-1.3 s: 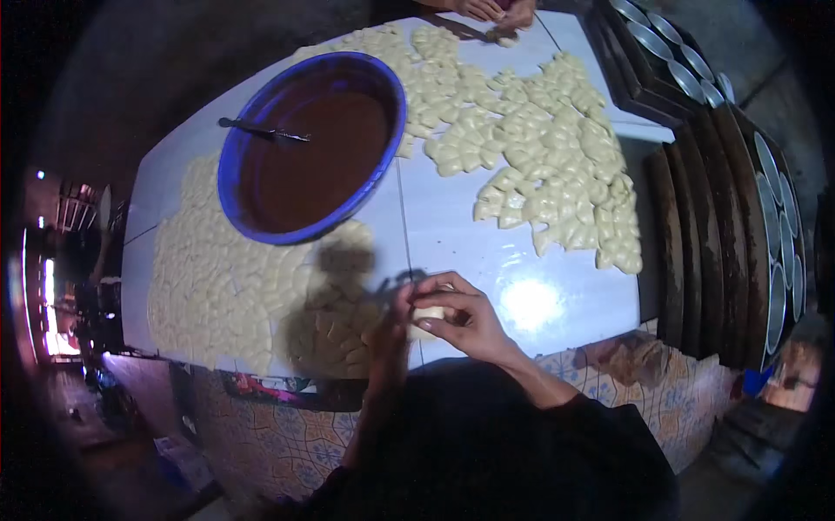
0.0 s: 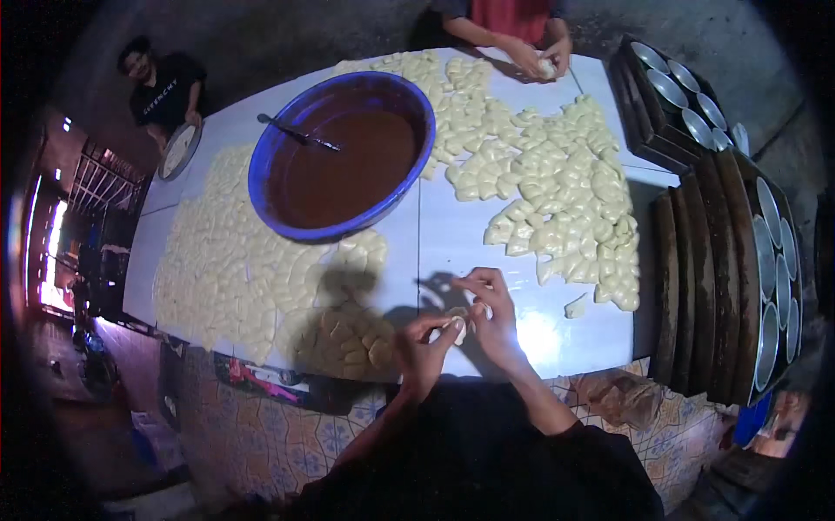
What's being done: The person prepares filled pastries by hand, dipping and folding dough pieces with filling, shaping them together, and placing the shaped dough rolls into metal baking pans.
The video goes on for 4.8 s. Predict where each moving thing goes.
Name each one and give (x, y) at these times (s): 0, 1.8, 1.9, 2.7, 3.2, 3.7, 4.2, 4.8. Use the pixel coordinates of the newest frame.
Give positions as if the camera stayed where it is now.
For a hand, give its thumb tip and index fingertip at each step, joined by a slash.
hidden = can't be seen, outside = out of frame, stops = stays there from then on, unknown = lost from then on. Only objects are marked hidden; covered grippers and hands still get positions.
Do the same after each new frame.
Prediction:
pale dough piece: (457, 326) (447, 282) (446, 287) (456, 315) (452, 302) stops
pale dough piece: (575, 307) (575, 307) (575, 307) (575, 307) (575, 307) (483, 299) (449, 295) (393, 193)
left hand: (454, 321)/(449, 314) (450, 299)/(449, 273) (451, 304)/(451, 279) (425, 327)/(421, 307) (446, 304)/(444, 286) (466, 310)/(470, 290) (408, 294)/(440, 283) (386, 173)/(389, 196)
right hand: (468, 299)/(460, 284) (461, 297)/(460, 279) (463, 301)/(461, 283) (452, 324)/(441, 305) (513, 305)/(511, 282) (478, 315)/(484, 293) (432, 303)/(428, 260) (456, 292)/(456, 263)

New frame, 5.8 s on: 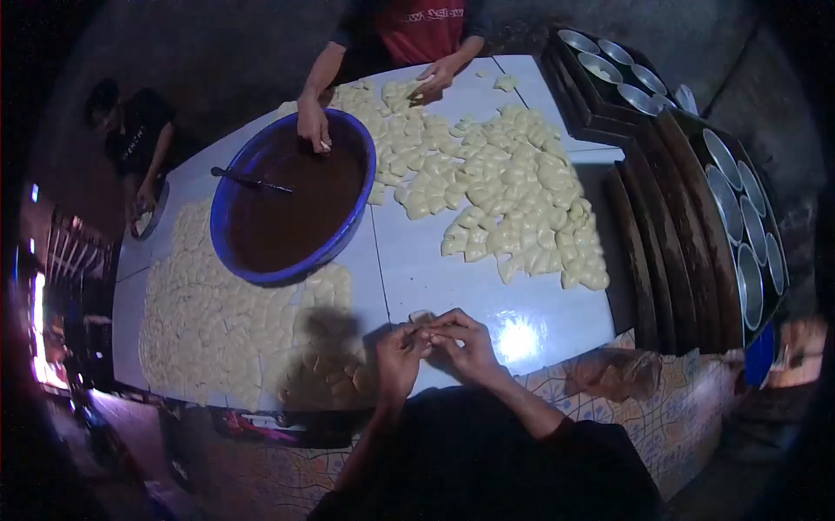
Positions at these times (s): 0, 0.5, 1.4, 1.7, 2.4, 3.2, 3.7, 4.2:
pale dough piece: (425, 339) (441, 339) (446, 329) hidden hidden hidden hidden hidden
pale dough piece: hidden hidden (476, 291) (443, 315) (335, 198) (410, 302) (433, 338) (444, 308)
left hand: (431, 334)/(430, 329) (422, 351)/(409, 327) (411, 334)/(408, 319) (432, 323)/(435, 308) (318, 189)/(333, 196) (415, 317)/(407, 295) (436, 338)/(431, 334) (413, 328)/(404, 306)
right hand: (437, 334)/(429, 326) (445, 346)/(438, 324) (477, 293)/(482, 286) (440, 325)/(440, 308) (428, 322)/(411, 274) (427, 314)/(421, 298) (439, 339)/(431, 326) (443, 322)/(438, 304)

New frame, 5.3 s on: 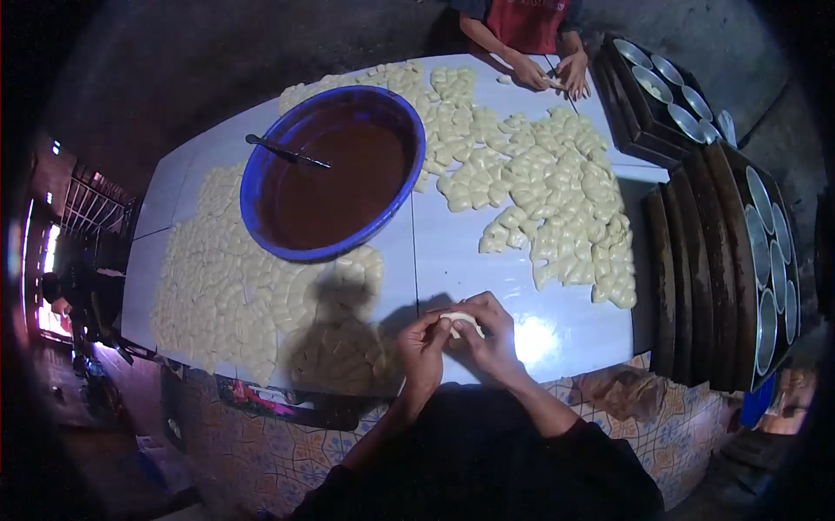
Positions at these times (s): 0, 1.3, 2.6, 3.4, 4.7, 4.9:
pale dough piece: (459, 322) (443, 278) (450, 332) hidden hidden hidden
cluster of filled dough rolls: hidden hidden hidden (452, 336) (762, 327) (762, 327)
left hand: (446, 320)/(447, 309) (419, 269)/(435, 267) (458, 335)/(453, 333) (402, 330)/(392, 314) (462, 308)/(467, 305) (425, 314)/(429, 312)
right hand: (457, 322)/(453, 308) (458, 289)/(450, 284) (459, 336)/(452, 330) (446, 327)/(412, 308) (791, 329)/(809, 320) (683, 291)/(689, 264)

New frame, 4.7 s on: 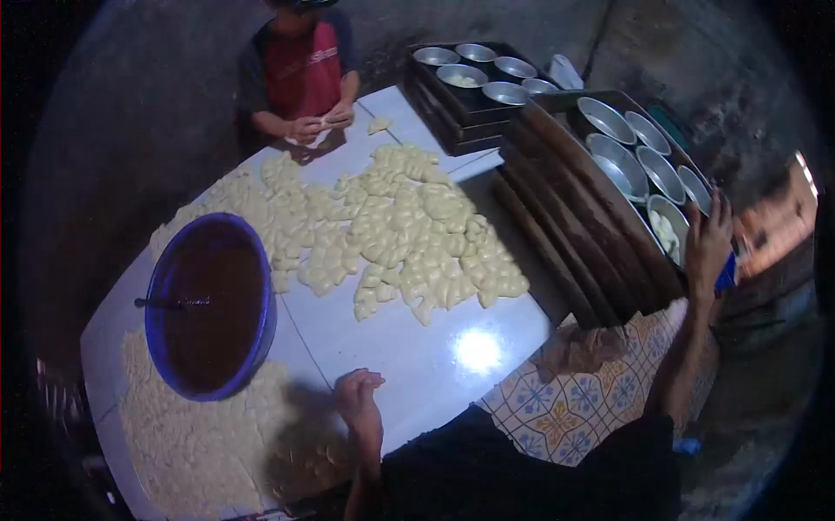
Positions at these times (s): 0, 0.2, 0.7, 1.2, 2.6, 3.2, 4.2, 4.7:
pale dough piece: hidden hidden (386, 327) (368, 421) (243, 326) (326, 374) (380, 409) (382, 378)
left hand: (367, 380)/(370, 376) (342, 399)/(344, 396) (348, 412)/(348, 407) (346, 406)/(361, 394) (221, 308)/(236, 316) (266, 368)/(314, 357) (386, 407)/(358, 381) (390, 404)/(375, 379)
right hand: (701, 208)/(717, 186) (544, 266)/(533, 241) (390, 334)/(386, 322) (449, 324)/(440, 310) (362, 381)/(348, 336) (349, 367)/(337, 369) (383, 411)/(369, 400) (401, 345)/(391, 326)

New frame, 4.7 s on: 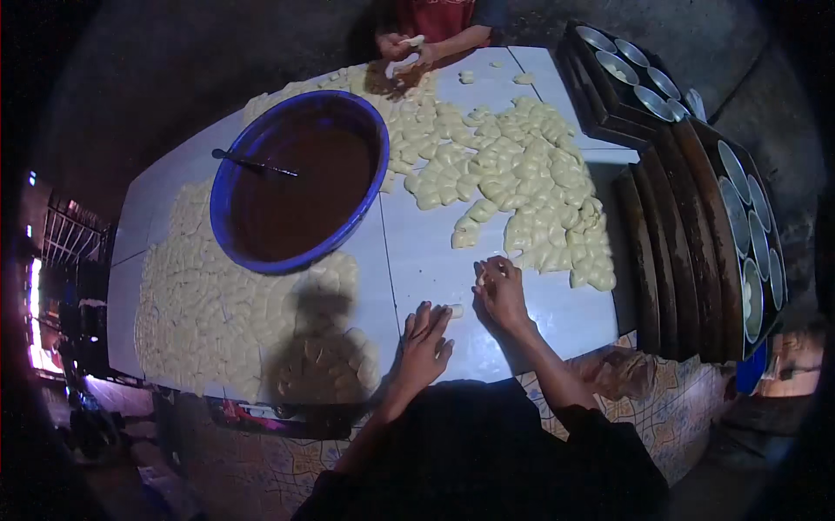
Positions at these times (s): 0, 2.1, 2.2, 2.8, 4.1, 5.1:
pale dough piece: (483, 276) (438, 308) (436, 313) (451, 315) hidden hidden
pale dough piece: hidden hidden hidden hidden (441, 304) (415, 260)
left hand: (448, 340)/(448, 308) (432, 320)/(429, 303) (434, 320)/(431, 306) (435, 336)/(424, 315) (423, 323)/(422, 310) (358, 233)/(398, 236)
right hand: (485, 286)/(483, 264) (448, 303)/(444, 292) (446, 307)/(441, 297) (453, 320)/(441, 303) (422, 310)/(408, 295) (434, 272)/(423, 267)

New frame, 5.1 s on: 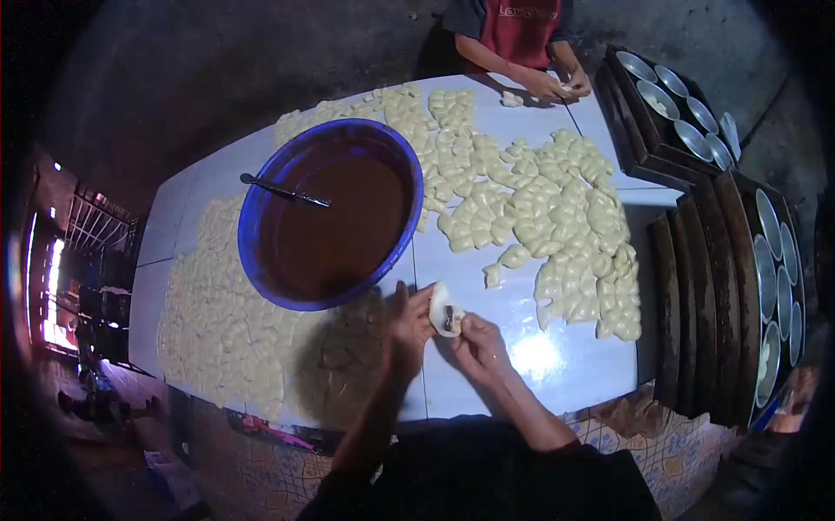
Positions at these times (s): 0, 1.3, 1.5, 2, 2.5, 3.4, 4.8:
pale dough piece: (445, 310) (479, 331) (480, 332) hidden hidden hidden (482, 328)
pale dough piece: (493, 276) (493, 276) (493, 276) (455, 341) (460, 377) (438, 318) (493, 357)
left hand: (389, 285)/(430, 284) (454, 354)/(448, 336) (460, 352)/(454, 333) (448, 358)/(437, 331) (426, 367)/(449, 353) (389, 298)/(432, 298) (447, 371)/(445, 362)
right hand: (463, 322)/(452, 314) (488, 341)/(480, 319) (493, 334)/(484, 314) (460, 343)/(452, 324) (442, 381)/(433, 344) (462, 323)/(455, 314) (509, 356)/(505, 341)

